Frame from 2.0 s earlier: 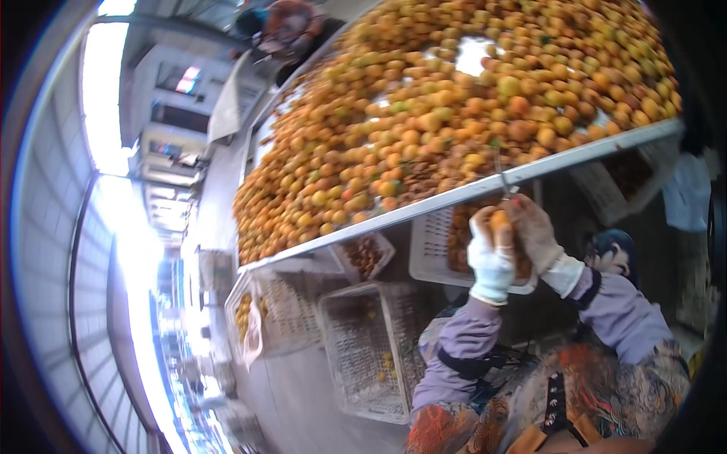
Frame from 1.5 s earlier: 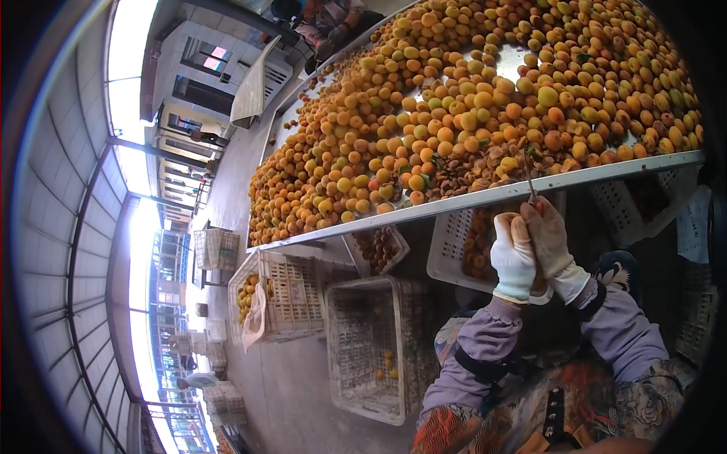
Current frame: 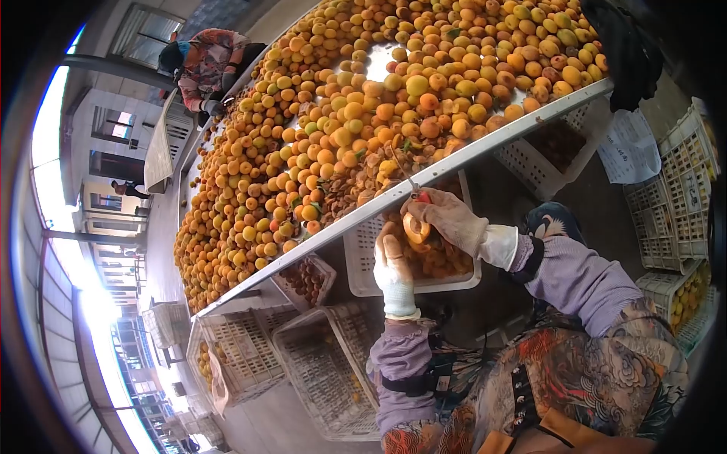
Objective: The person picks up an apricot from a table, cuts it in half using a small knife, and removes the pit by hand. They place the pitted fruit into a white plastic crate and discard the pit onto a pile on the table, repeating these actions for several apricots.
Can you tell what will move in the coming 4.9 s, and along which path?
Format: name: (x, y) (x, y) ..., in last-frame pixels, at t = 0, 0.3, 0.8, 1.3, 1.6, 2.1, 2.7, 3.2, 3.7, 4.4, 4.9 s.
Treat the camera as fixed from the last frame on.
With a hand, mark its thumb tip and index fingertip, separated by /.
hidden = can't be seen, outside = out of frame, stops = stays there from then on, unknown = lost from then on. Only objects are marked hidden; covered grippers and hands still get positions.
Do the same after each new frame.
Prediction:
red-handled pitting knife: (417, 192) (419, 198) (443, 161) (461, 164) (456, 170) (454, 162) (465, 154) (494, 128) (499, 125) (490, 136) (471, 150)
apricot: (416, 229) (411, 229) (411, 234) (455, 245) (459, 244) (459, 246) (453, 243) (404, 204) (342, 173) (406, 228) hidden
left hand: (389, 237)/(394, 225) (429, 235)/(399, 214) (423, 245)/(401, 216) (464, 255)/(454, 228) (467, 254)/(462, 227) (470, 256)/(463, 232) (459, 248)/(450, 226) (401, 189)/(408, 189) (349, 165)/(340, 160) (364, 189)/(359, 186) (350, 138)/(338, 122)
right hand: (411, 207)/(404, 209) (412, 211)/(406, 209) (431, 173)/(420, 173) (448, 175)/(449, 205) (437, 185)/(448, 211) (436, 180)/(446, 207) (446, 152)/(456, 182) (475, 122)/(479, 149) (479, 121)/(483, 149) (471, 138)/(475, 164) (455, 150)/(455, 178)

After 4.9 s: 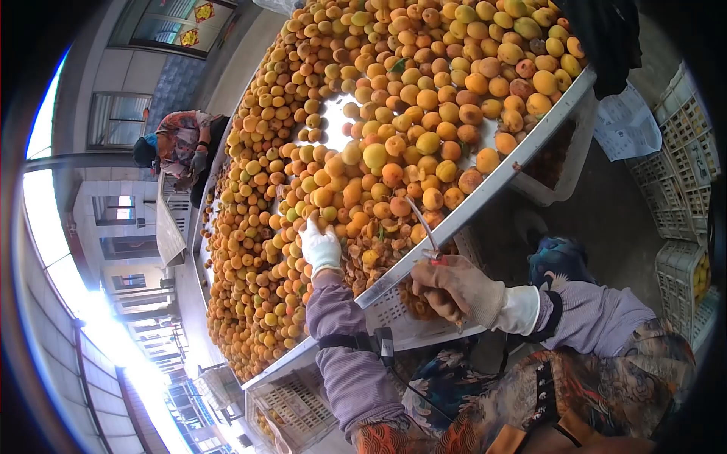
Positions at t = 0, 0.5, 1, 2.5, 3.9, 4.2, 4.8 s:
red-handled pitting knife: (436, 257) (410, 308) (411, 335) (424, 330) (431, 309) (424, 318) (426, 317)
apricot: (317, 221) (339, 285) (380, 319) (387, 322) (400, 313) (397, 314) (404, 310)
left hand: (328, 226)/(311, 212) (318, 294)/(335, 277) (362, 332)/(378, 302) (365, 333)/(388, 303) (394, 318)/(404, 299) (394, 320)/(404, 300) (403, 314)/(409, 300)
right hand: (417, 268)/(425, 291) (404, 325)/(399, 321) (402, 354)/(419, 354) (412, 351)/(430, 352) (423, 334)/(427, 332) (424, 339)/(428, 344) (422, 337)/(433, 339)

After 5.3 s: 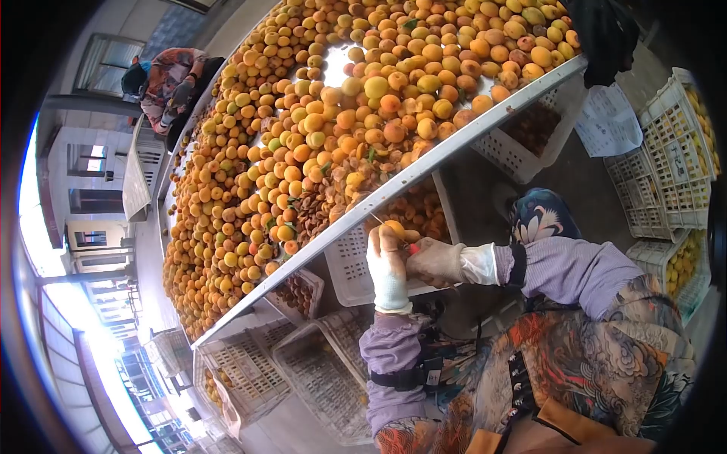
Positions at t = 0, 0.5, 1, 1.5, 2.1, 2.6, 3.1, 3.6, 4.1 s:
red-handled pitting knife: (408, 246) (403, 253) (397, 261) (403, 211) (423, 185) (430, 166) (430, 166) (461, 141) (472, 136)
apricot: (392, 232) (389, 236) (373, 243) (366, 253) (416, 250) (415, 249) (415, 246) (322, 213) (335, 236)
left hand: (385, 229)/(399, 227) (370, 234)/(395, 231) (353, 245)/(364, 231) (344, 248)/(369, 235) (381, 236)/(414, 234) (383, 236)/(422, 239) (383, 233)/(419, 251) (330, 199)/(341, 207) (349, 227)/(343, 227)
right hand: (403, 271)/(413, 273) (400, 280)/(413, 279) (392, 282)/(400, 285) (388, 229)/(390, 241) (396, 203)/(397, 209) (405, 182)/(405, 190) (406, 176)/(406, 191) (435, 139)/(433, 159) (453, 138)/(444, 157)

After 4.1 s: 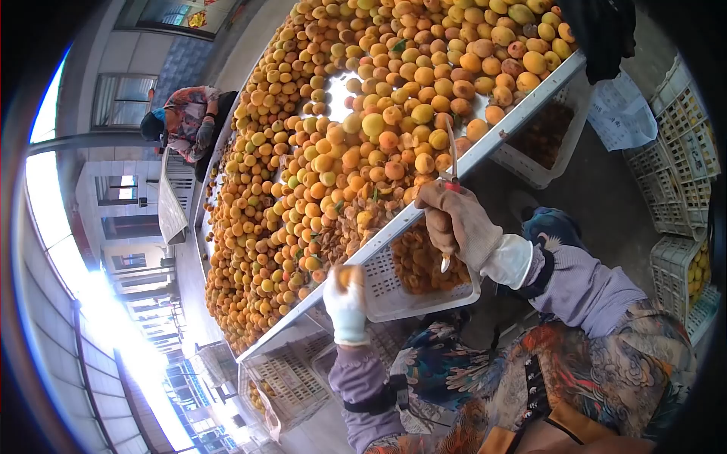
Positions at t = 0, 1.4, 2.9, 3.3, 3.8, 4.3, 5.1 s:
red-handled pitting knife: (452, 185) (398, 266) (401, 292) (407, 278) (409, 275) (413, 285) (409, 281)
apricot: hidden (352, 258) (371, 284) (383, 267) (386, 268) stops
left hand: (357, 268)/(354, 266) (342, 273)/(335, 247) (371, 298)/(366, 266) (374, 275)/(385, 256) (378, 276)/(390, 255) (362, 278)/(379, 256) (383, 275)/(394, 256)
right hand: (433, 190)/(425, 210) (392, 279)/(399, 293) (393, 312)/(409, 314) (398, 289)/(401, 289) (401, 284)/(405, 286) (401, 298)/(405, 297) (401, 291)/(414, 298)

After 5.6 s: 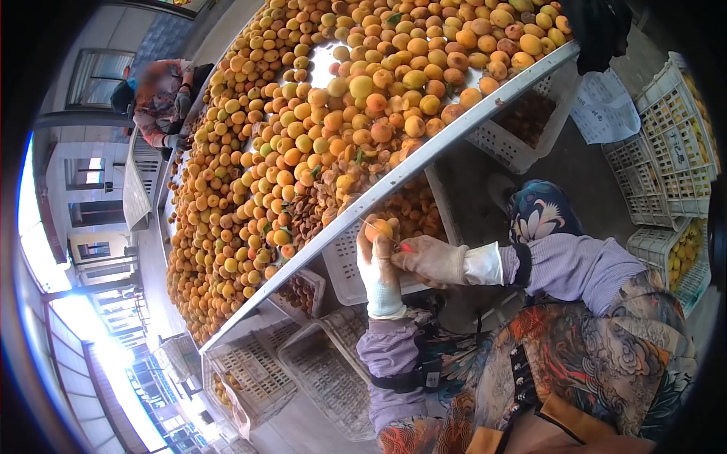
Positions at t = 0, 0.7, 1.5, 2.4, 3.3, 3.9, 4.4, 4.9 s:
red-handled pitting knife: (402, 246) (402, 246) (396, 255) (393, 227) (390, 197) (409, 182) (405, 185) (417, 169)
apricot: (379, 230) (384, 232) (379, 237) (379, 246) (355, 255) (411, 250) (410, 251) (408, 245)
left hand: (375, 235)/(380, 221) (377, 235)/(386, 226) (358, 239)/(384, 229) (379, 249)/(374, 233) (328, 258)/(357, 240) (384, 237)/(419, 237) (386, 241)/(414, 240) (379, 239)/(413, 237)
right hand: (393, 258)/(410, 267) (393, 257)/(406, 269) (389, 270)/(403, 279) (381, 240)/(393, 246) (376, 213)/(380, 216) (389, 198)/(388, 206) (386, 197)/(380, 211) (395, 175)/(394, 189)

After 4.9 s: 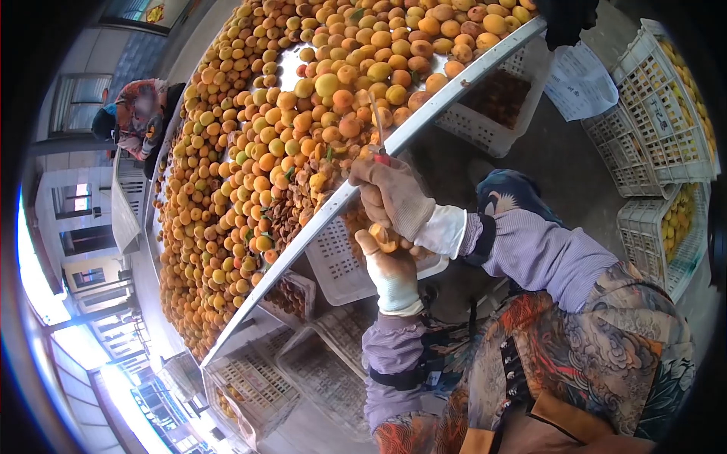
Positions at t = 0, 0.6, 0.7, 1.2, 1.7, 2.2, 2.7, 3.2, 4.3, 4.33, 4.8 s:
red-handled pitting knife: (382, 158) (405, 120) (408, 114) (413, 119) (405, 135) (394, 155) (362, 204) (359, 243) (391, 140) (389, 141) (386, 151)
apricot: (384, 237) (281, 205) (274, 212) (292, 239) hidden hidden hidden hidden hidden hidden hidden
apricot: hidden hidden hidden hidden (266, 161) (267, 163) (279, 191) (323, 234) (397, 226) (397, 226) (397, 221)
left hand: (354, 234)/(389, 229) (275, 188)/(295, 199) (275, 194)/(289, 203) (305, 230)/(297, 228) (268, 165)/(254, 159) (273, 163)/(252, 162) (267, 204)/(267, 186) (307, 254)/(328, 221) (379, 230)/(400, 210) (380, 230)/(400, 210) (391, 229)/(393, 211)
right hand: (360, 167)/(361, 181) (379, 120)/(377, 135) (382, 120)/(380, 134) (391, 132)/(390, 147) (387, 146)/(386, 164) (378, 168)/(377, 182) (356, 220)/(354, 226) (351, 259)/(372, 267) (362, 158)/(363, 171) stops

